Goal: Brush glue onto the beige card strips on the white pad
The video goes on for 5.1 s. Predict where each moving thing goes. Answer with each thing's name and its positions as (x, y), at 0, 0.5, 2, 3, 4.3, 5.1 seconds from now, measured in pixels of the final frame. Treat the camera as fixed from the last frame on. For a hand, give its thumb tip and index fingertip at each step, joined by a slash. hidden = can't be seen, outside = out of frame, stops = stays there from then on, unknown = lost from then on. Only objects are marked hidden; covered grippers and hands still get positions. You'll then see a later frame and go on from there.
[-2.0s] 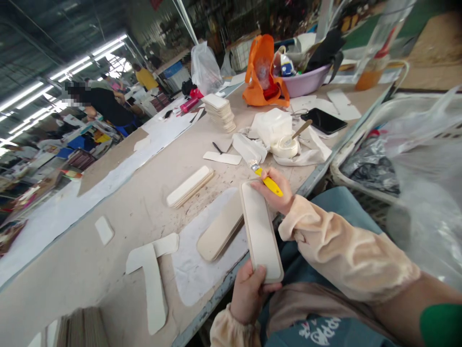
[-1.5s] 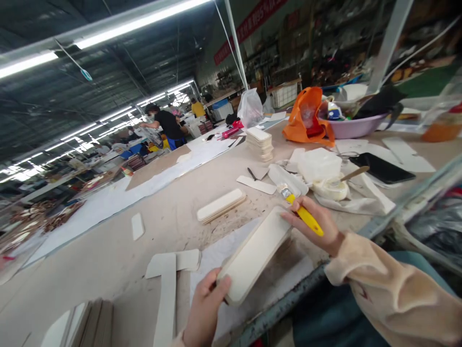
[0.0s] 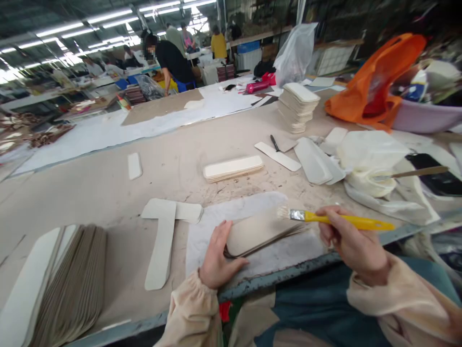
yellow-handled glue brush: (328, 219) (258, 230) (265, 237) (268, 232) (318, 208) (310, 222)
left hand: (247, 260)/(231, 223) (244, 255)/(227, 218) (245, 254)/(223, 217) (248, 259)/(225, 218) (241, 251)/(228, 218) (240, 251)/(230, 219)
right hand: (329, 212)/(317, 213) (253, 223)/(255, 233) (259, 230)/(261, 239) (258, 226)/(260, 234) (309, 201)/(308, 208) (298, 222)/(292, 218)

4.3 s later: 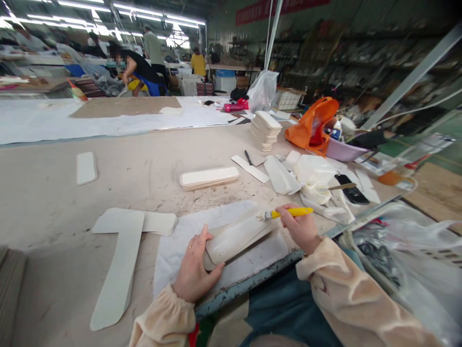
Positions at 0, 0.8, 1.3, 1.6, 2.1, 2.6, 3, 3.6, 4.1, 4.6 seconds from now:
yellow-handled glue brush: (284, 213) (279, 225) (278, 223) (270, 238) (261, 259) (282, 237) (287, 226) (299, 210) (280, 219) (285, 222)
left hand: (218, 261)/(207, 226) (217, 260)/(209, 227) (217, 259)/(209, 227) (217, 259)/(208, 228) (217, 260)/(209, 228) (218, 262)/(210, 228) (217, 261)/(210, 229) (216, 261)/(210, 229) (220, 263)/(206, 227) (185, 257)/(179, 240)
right hand: (278, 207)/(277, 214) (271, 226)/(265, 223) (270, 226)/(265, 222) (266, 237)/(262, 234) (255, 259)/(249, 257) (275, 233)/(271, 237) (276, 222)/(274, 227) (289, 207)/(286, 205) (274, 220)/(272, 215) (279, 228)/(277, 219)

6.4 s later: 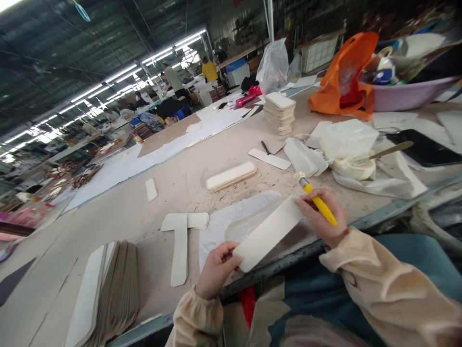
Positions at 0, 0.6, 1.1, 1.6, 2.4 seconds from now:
yellow-handled glue brush: (316, 199) (300, 197) (296, 199) (262, 227) (295, 204)
white rounded strip: (269, 234) (261, 225) (260, 226) (256, 228) (253, 227)
left hand: (243, 256)/(242, 251) (233, 237)/(226, 230) stops
right hand: (299, 203)/(309, 198) (287, 200)/(292, 197) (286, 201)/(289, 198) (261, 236)/(259, 230) (287, 209)/(288, 203)

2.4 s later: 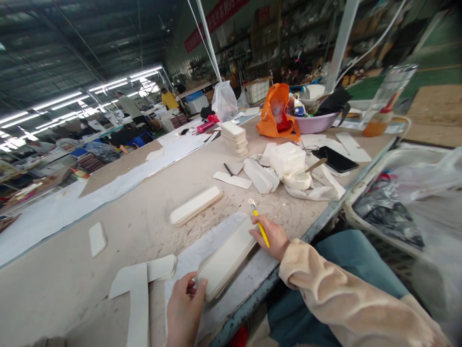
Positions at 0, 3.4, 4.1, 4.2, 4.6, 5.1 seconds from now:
yellow-handled glue brush: (260, 224) (283, 212) (281, 215) (280, 218) (275, 220) (276, 220)
beige card strip: (228, 257) (282, 285) (196, 212) (197, 204) (194, 206) (194, 206)
white rounded strip: (227, 256) (277, 283) (196, 212) (196, 204) stops
left hand: (204, 278)/(197, 275) (284, 291)/(282, 289) (191, 218)/(191, 207) (191, 209)/(192, 200) (190, 207)/(190, 202) (193, 207)/(188, 199)
right hand: (254, 231)/(253, 224) (268, 220)/(279, 211) (268, 218)/(275, 215) (267, 220)/(274, 218) (265, 222)/(270, 220) (266, 223)/(271, 221)

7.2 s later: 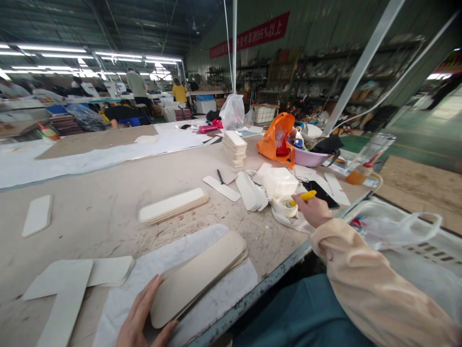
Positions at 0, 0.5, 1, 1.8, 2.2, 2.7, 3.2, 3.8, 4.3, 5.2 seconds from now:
yellow-handled glue brush: (301, 198) (309, 202) (312, 205) (319, 206) (271, 235) (193, 284) (213, 267) (251, 240) (194, 293) (252, 244)
left hand: (169, 315)/(161, 278) (169, 317)/(159, 279) (170, 318)/(160, 279) (172, 317)/(161, 279) (177, 325)/(155, 277) (175, 325)/(145, 279) (174, 323)/(147, 277) (173, 321)/(149, 279) (174, 323)/(149, 278) (173, 318)/(152, 279)
right hand: (292, 195)/(299, 207) (300, 200)/(300, 206) (303, 205)/(303, 206) (314, 208)/(314, 202) unknown

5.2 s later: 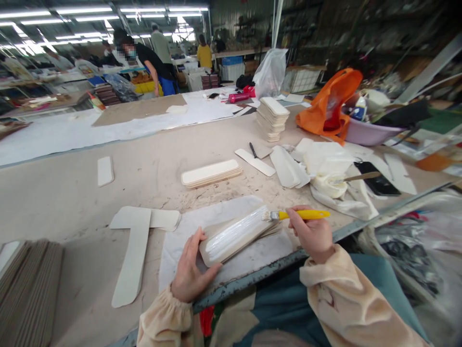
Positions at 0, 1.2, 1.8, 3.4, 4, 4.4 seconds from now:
yellow-handled glue brush: (295, 215) (266, 236) (268, 232) (316, 201) (330, 209) (326, 211)
left hand: (217, 262)/(200, 229) (216, 260)/(202, 230) (219, 265)/(200, 230) (165, 258)/(150, 246) (137, 267)/(139, 269) (133, 268)/(139, 271)
right hand: (289, 208)/(290, 220) (261, 232)/(260, 235) (265, 227)/(264, 227) (335, 196)/(329, 208) (338, 200)/(327, 205) (334, 203)/(322, 206)

